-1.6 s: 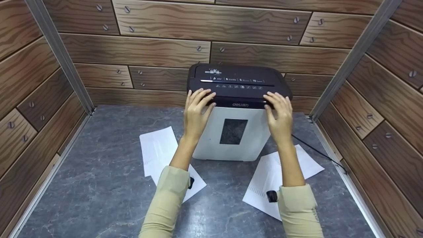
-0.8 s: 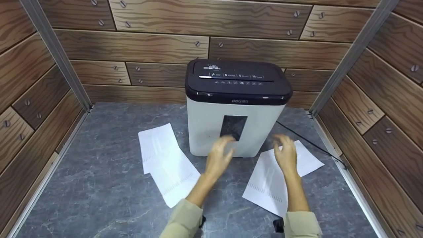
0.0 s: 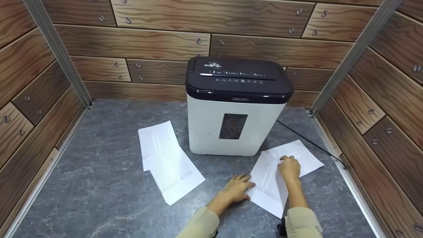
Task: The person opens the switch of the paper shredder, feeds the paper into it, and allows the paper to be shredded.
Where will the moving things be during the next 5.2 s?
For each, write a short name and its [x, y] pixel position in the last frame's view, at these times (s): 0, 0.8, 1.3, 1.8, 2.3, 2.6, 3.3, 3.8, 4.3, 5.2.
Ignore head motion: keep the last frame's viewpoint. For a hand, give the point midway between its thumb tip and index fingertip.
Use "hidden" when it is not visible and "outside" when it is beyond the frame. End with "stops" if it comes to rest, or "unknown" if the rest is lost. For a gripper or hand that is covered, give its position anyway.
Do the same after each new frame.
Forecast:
long white paper sheet: [270, 181] [263, 167] [255, 156] [252, 153] [250, 149] [251, 143] [252, 126] [256, 111] [262, 94] [265, 72]
left hand: [257, 192] [245, 169] [235, 158] [229, 151] [225, 147] [223, 141] [218, 124] [218, 110] [220, 93] [223, 72]
right hand: [285, 164] [293, 154] [289, 154] [289, 155] [288, 150] [291, 143] [296, 128] [303, 112] [314, 95] [319, 75]

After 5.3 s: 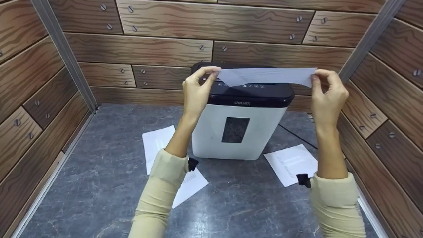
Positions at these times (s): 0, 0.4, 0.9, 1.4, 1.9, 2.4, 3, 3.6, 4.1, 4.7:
long white paper sheet: [266, 76] [258, 75] [249, 77] [254, 76] [254, 75] [256, 78] [255, 76] [252, 76] stops
left hand: [225, 76] [219, 75] [216, 80] [218, 80] [218, 80] [221, 81] [216, 85] [228, 99] [228, 99] unknown
right hand: [316, 79] [305, 76] [294, 78] [298, 78] [299, 76] [300, 78] [292, 82] [268, 101] stops

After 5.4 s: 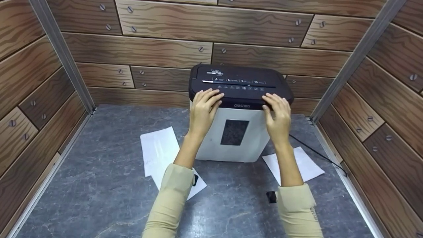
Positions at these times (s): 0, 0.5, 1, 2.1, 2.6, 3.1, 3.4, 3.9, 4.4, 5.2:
short white paper sheet: [299, 164] [299, 164] [299, 164] [299, 164] [299, 164] [299, 164] [299, 164] [294, 165] [278, 173] [252, 186]
left hand: [228, 101] [228, 101] [228, 102] [228, 105] [228, 105] [228, 105] [225, 110] [227, 153] [236, 181] [234, 180]

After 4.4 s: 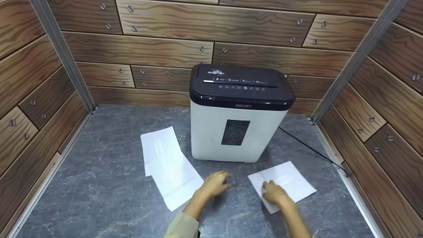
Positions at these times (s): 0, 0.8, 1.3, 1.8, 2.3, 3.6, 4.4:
short white paper sheet: [280, 173] [253, 186] [245, 189] [245, 191] [244, 193] [246, 163] [245, 149]
left hand: [236, 182] [234, 180] [232, 181] [232, 183] [231, 179] [241, 152] [229, 144]

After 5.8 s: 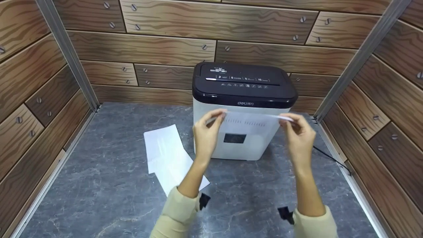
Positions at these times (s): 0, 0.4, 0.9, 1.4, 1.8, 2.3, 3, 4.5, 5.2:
short white paper sheet: [251, 126] [259, 103] [261, 85] [259, 83] [258, 82] [253, 83] [254, 85] [253, 77] [253, 77]
left hand: [231, 116] [234, 95] [233, 86] [232, 84] [232, 83] [230, 84] [230, 86] [235, 99] [234, 100]
right hand: [286, 121] [298, 98] [295, 87] [287, 87] [285, 86] [280, 89] [280, 90] [280, 102] [280, 102]

